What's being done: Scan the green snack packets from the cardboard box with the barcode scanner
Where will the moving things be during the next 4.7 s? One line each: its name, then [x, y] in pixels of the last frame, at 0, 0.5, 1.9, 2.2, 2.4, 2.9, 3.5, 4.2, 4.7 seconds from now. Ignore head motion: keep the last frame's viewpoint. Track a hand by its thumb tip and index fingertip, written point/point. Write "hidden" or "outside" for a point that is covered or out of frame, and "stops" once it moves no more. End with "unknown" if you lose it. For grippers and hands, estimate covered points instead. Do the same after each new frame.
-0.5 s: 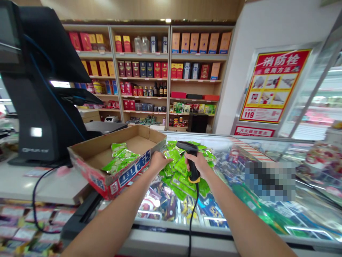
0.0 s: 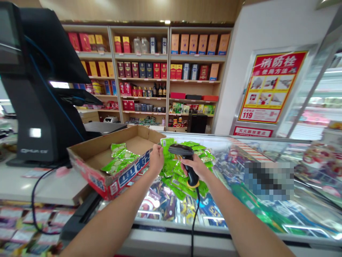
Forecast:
black barcode scanner: [188, 163] [188, 161] [186, 153] [188, 155] [190, 156] [189, 161] [189, 159] [156, 151] [193, 151]
green snack packet: [168, 147] [168, 147] [98, 161] [98, 161] [98, 161] [98, 161] [98, 161] hidden hidden
green snack packet: hidden hidden [168, 168] [169, 167] [166, 162] [166, 151] [166, 149] [103, 163] [103, 163]
right hand: [180, 160]/[181, 163] [180, 159]/[183, 167] [179, 149]/[181, 154] [183, 150]/[183, 154] [184, 152]/[184, 155] [181, 157]/[183, 163] [181, 156]/[183, 161] [147, 148]/[151, 155] [187, 145]/[187, 148]

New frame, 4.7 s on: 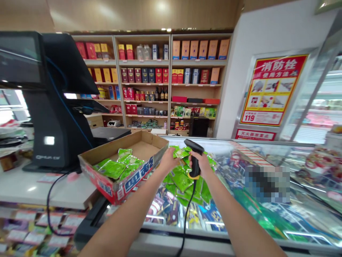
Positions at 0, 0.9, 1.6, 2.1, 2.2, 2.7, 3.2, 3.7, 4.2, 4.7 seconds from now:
black barcode scanner: [195, 157] [194, 163] [188, 170] [183, 169] [178, 165] [169, 159] [195, 162] stops
green snack packet: [180, 154] [172, 162] [168, 153] [160, 150] [155, 148] hidden hidden hidden hidden hidden
green snack packet: hidden hidden hidden hidden hidden hidden hidden [169, 161] [170, 152] [170, 152]
left hand: [177, 157]/[176, 149] [165, 154]/[165, 156] [162, 150]/[162, 143] [153, 147]/[155, 141] [146, 147]/[149, 140] [124, 145]/[111, 138] [172, 165]/[166, 164] [164, 158]/[162, 160] [161, 151]/[160, 154] [160, 151]/[160, 153]
right hand: [189, 152]/[189, 154] [186, 158]/[187, 162] [180, 165]/[181, 169] [175, 164]/[177, 168] [170, 161]/[172, 165] [162, 155]/[165, 161] [188, 156]/[189, 160] [187, 158]/[188, 162] [187, 158]/[189, 166] [187, 158]/[189, 166]

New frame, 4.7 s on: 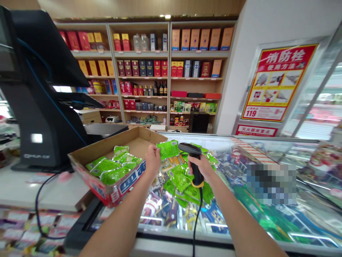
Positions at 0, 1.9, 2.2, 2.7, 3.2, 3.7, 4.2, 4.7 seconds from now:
black barcode scanner: [194, 161] [198, 163] [193, 169] [192, 170] [181, 161] [176, 161] [193, 165] [196, 163]
green snack packet: [168, 149] hidden [171, 150] [172, 151] [157, 143] [131, 158] stops
green snack packet: hidden hidden hidden hidden hidden hidden [174, 179] [169, 146]
right hand: [186, 157]/[189, 165] [190, 157]/[190, 161] [182, 167]/[188, 173] [182, 168]/[187, 175] [172, 157]/[176, 164] [168, 156]/[172, 163] [186, 159]/[187, 163] [188, 158]/[190, 163]

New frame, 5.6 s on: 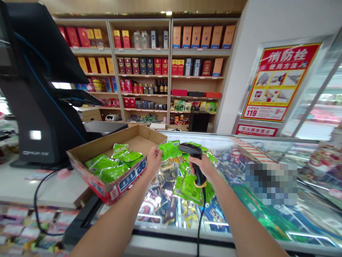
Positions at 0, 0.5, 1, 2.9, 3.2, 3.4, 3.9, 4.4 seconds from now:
black barcode scanner: [196, 162] [193, 162] [172, 153] [199, 156] [199, 156] [199, 156] [201, 160] [199, 163]
green snack packet: hidden hidden hidden [174, 146] [174, 148] [173, 149] [170, 155] [169, 152]
right hand: [187, 158]/[191, 165] [185, 157]/[188, 164] [163, 149]/[167, 155] [192, 151]/[195, 158] [193, 151]/[195, 158] [194, 151]/[194, 156] [192, 157]/[195, 162] [191, 158]/[194, 165]

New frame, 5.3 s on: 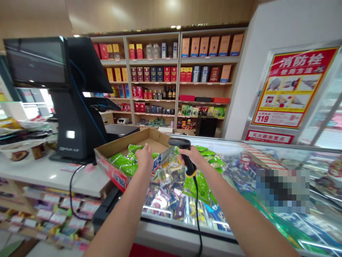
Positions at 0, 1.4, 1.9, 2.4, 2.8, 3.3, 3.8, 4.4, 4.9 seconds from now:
black barcode scanner: [185, 154] [209, 159] [208, 159] [208, 160] [210, 162] [209, 163] [185, 154] [200, 156] [212, 160]
green snack packet: hidden [186, 147] [183, 148] [181, 148] [181, 150] [181, 151] [152, 137] hidden hidden
right hand: [178, 151]/[181, 156] [204, 154]/[205, 160] [203, 154]/[204, 162] [202, 155]/[203, 162] [202, 159]/[204, 164] [201, 159]/[203, 165] [177, 151]/[180, 156] [194, 152]/[194, 155] [209, 153]/[207, 156]

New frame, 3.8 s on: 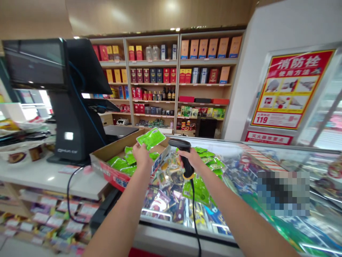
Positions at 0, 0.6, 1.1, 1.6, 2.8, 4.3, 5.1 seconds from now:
black barcode scanner: [185, 156] [200, 158] [211, 161] [209, 162] [207, 166] [211, 160] [216, 164]
left hand: [144, 143]/[142, 139] [171, 144]/[172, 138] unknown
right hand: [177, 152]/[180, 158] [193, 153]/[194, 156] [209, 155]/[206, 157] [206, 156]/[204, 159] [199, 162]/[202, 169] [205, 155]/[205, 158] [211, 160]/[210, 161]

